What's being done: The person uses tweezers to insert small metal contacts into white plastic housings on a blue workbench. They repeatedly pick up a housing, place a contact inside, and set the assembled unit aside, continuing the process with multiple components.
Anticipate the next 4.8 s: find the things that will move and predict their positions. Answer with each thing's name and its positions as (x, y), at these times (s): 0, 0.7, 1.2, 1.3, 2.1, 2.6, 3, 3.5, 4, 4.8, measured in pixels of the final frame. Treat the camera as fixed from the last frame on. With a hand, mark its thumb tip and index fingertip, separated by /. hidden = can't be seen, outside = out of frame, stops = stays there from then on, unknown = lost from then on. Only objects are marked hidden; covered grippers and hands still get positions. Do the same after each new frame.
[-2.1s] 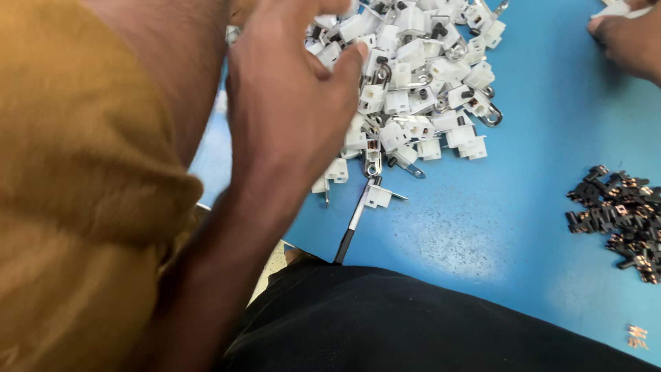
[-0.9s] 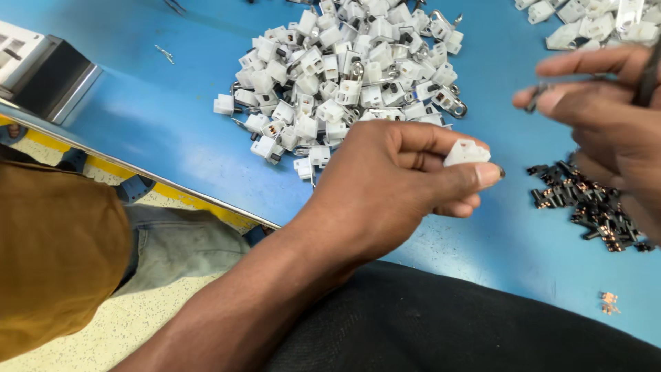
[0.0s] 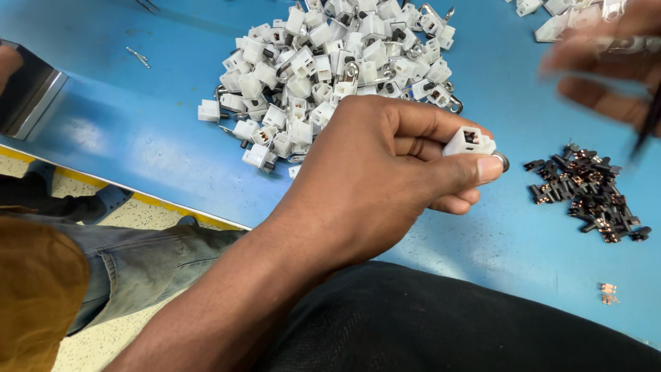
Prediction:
dark metal tweezers: (650, 119) (507, 135) (567, 24) (567, 34) (570, 130) (547, 145) (628, 101) (532, 68) (551, 93) (568, 115)
white plastic housing: (468, 143) (456, 157) (271, 37) hidden hidden hidden hidden hidden hidden hidden
white plastic housing: hidden hidden (548, 31) (552, 24) (440, 176) (453, 116) (461, 128) (484, 117) (302, 19) (277, 49)
small black and copper contact: hidden hidden hidden hidden (520, 145) (497, 136) (467, 124) hidden hidden hidden
left hand: (494, 164)/(477, 150) (489, 169)/(475, 167) (282, 45)/(259, 21) (296, 47)/(278, 12) (459, 197)/(452, 178) (470, 141)/(465, 141) (490, 144)/(477, 127) (527, 128)/(507, 138) (319, 39)/(298, 21) (491, 173)/(481, 158)
right hand: (598, 83)/(569, 67) (563, 92)/(486, 113) (531, 48)/(528, 52) (525, 57)/(525, 56) (520, 153)/(522, 135) (486, 134)/(485, 127) (562, 80)/(541, 46) (579, 26)/(490, 15) (586, 31)/(568, 40) (532, 150)/(522, 160)

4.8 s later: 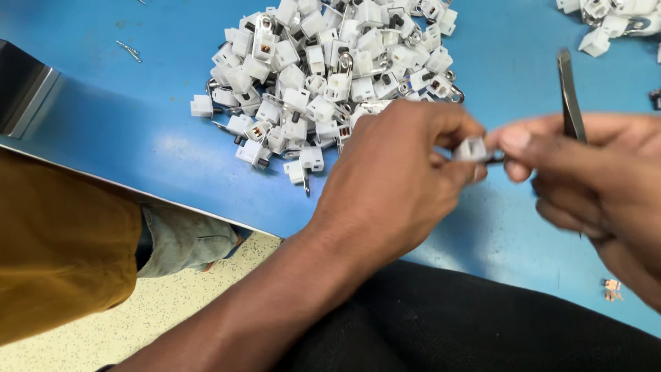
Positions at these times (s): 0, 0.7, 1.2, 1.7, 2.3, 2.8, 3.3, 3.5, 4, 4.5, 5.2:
dark metal tweezers: (572, 109) (539, 158) (539, 155) (554, 147) (632, 130) outside (603, 29) (623, 27) (590, 158) (591, 146) (585, 148)
white plastic housing: (472, 151) (452, 160) (461, 163) (462, 171) (537, 208) (550, 209) (272, 26) hidden hidden hidden hidden
white plastic housing: hidden hidden hidden hidden hidden hidden (588, 34) (580, 40) (450, 226) (437, 220) (466, 165)
small black and copper contact: hidden (509, 170) (511, 165) (479, 163) (537, 203) hidden hidden hidden hidden hidden hidden
small black and copper contact: hidden hidden hidden hidden hidden hidden hidden hidden hidden (528, 162) (479, 162)
left hand: (484, 172)/(476, 156) (464, 183)/(460, 161) (478, 188)/(467, 177) (476, 198)/(466, 181) (568, 235)/(538, 212) (565, 235)/(536, 224) (296, 33)/outside (348, 69)/(327, 5) (482, 249)/(456, 227) (471, 255)/(442, 221) (494, 201)/(459, 163)
right hand: (533, 146)/(523, 155) (513, 182)/(520, 162) (515, 180)/(536, 165) (484, 178)/(491, 164) (645, 96)/(576, 93) outside/(563, 161) (564, 15)/(589, 19) (558, 47)/(586, 45) (549, 187)/(558, 168) (526, 176)/(533, 161) (568, 81)/(532, 70)

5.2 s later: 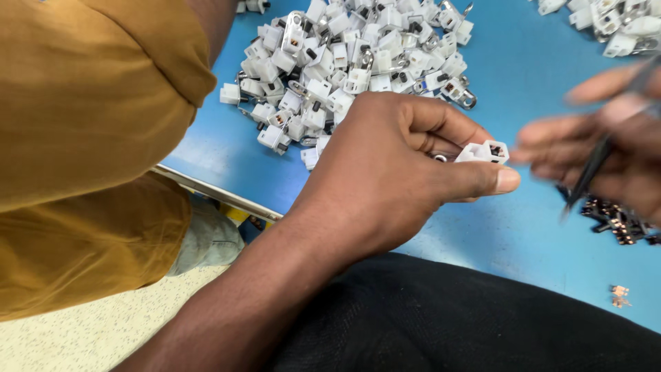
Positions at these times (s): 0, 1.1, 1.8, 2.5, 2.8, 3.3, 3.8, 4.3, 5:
dark metal tweezers: (601, 153) hidden (634, 30) (537, 151) (650, 107) outside outside (606, 84) (586, 81)
white plastic housing: hidden hidden (603, 49) (469, 195) (468, 197) (483, 164) (532, 108) (490, 120) (519, 122)
small black and copper contact: hidden hidden hidden hidden hidden (568, 127) (551, 100) (501, 115) hidden
left hand: (510, 185)/(476, 155) (335, 37)/(301, 17) (437, 92)/(441, 31) (468, 216)/(474, 186) (475, 218)/(463, 194) (493, 186)/(483, 177) (551, 124)/(534, 124) (512, 135)/(499, 135) (541, 140)/(522, 132)
right hand: (585, 86)/(549, 79) (618, 39)/(602, 53) (589, 63)/(587, 77) (496, 166)/(488, 190) (594, 135)/(596, 138) (575, 121)/(581, 124) (576, 75)/(575, 69) (551, 104)/(532, 106) (637, 29)/(550, 24)

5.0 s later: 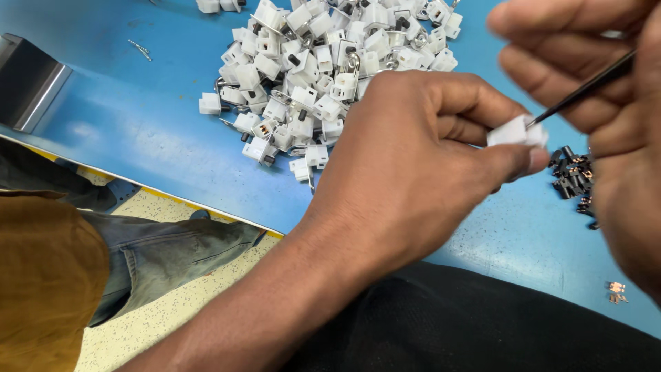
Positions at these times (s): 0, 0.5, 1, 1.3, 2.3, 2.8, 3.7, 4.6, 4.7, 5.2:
dark metal tweezers: (587, 89) (609, 39) (620, 14) (624, 4) outside (596, 129) (617, 71) (613, 89) (610, 83) (567, 92)
white plastic housing: (515, 133) (385, 41) hidden hidden hidden hidden hidden hidden hidden hidden
white plastic housing: hidden hidden hidden hidden hidden (544, 118) (517, 115) (529, 124) (537, 120) (351, 12)
left hand: (540, 154)/(518, 142) (404, 57)/(378, 43) (433, 69)/(425, 21) (488, 115)/(499, 81) (514, 133)/(524, 112) (528, 130)/(527, 108) (530, 128)/(512, 123) (538, 147)/(520, 133) (544, 143)/(525, 130) (378, 13)/(360, 0)

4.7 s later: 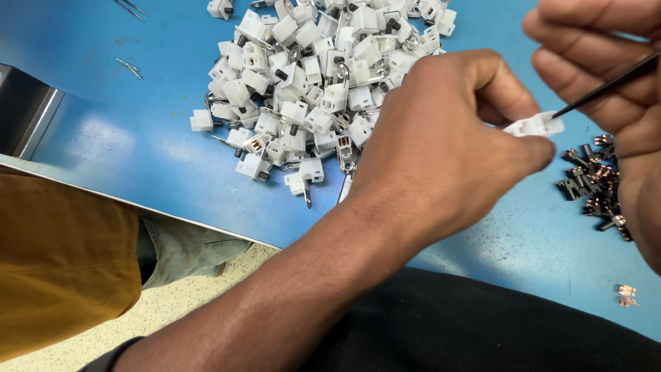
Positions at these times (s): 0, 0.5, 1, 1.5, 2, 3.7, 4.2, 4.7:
dark metal tweezers: (611, 85) (567, 91) (540, 94) (586, 122) (635, 144) (538, 165) hidden hidden
white plastic housing: (535, 126) (337, 18) hidden hidden hidden hidden hidden hidden
white plastic housing: hidden hidden hidden (474, 162) (490, 163) (498, 162) (268, 21) hidden
left hand: (543, 150)/(522, 136) (364, 18)/(346, 5) (487, 112)/(460, 105) (505, 191)/(480, 166) (529, 196)/(487, 174) (532, 193)/(502, 165) (297, 33)/outside (493, 108)/(503, 63)
right hand: (657, 60)/(579, 31) (588, 2)/(578, 9) (508, 141)/(502, 116) (566, 147)/(571, 134) (528, 140)/(531, 117) (598, 120)/(523, 89) unknown

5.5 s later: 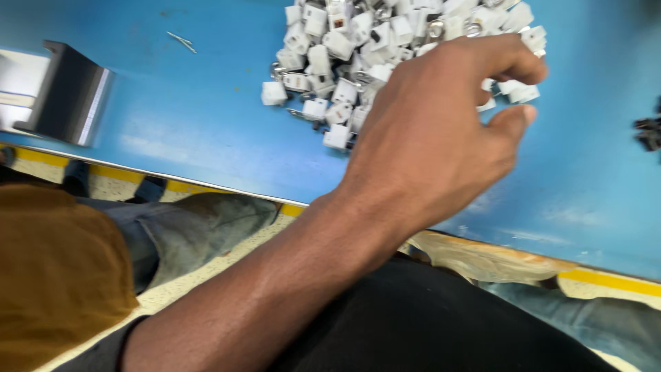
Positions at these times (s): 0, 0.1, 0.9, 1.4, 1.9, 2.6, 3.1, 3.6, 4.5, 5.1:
dark metal tweezers: hidden hidden (633, 82) outside outside outside outside outside outside outside
white plastic housing: hidden hidden (636, 181) outside (611, 74) (577, 85) hidden hidden hidden hidden
white plastic housing: hidden hidden hidden hidden hidden hidden hidden (523, 134) (622, 93) (583, 92)
small black and copper contact: hidden hidden hidden hidden hidden hidden hidden hidden (628, 79) (606, 84)
left hand: (534, 115)/(541, 68) (530, 110)/(531, 57) outside/(624, 195) outside (648, 94)/(619, 86) (611, 91)/(577, 93) unknown

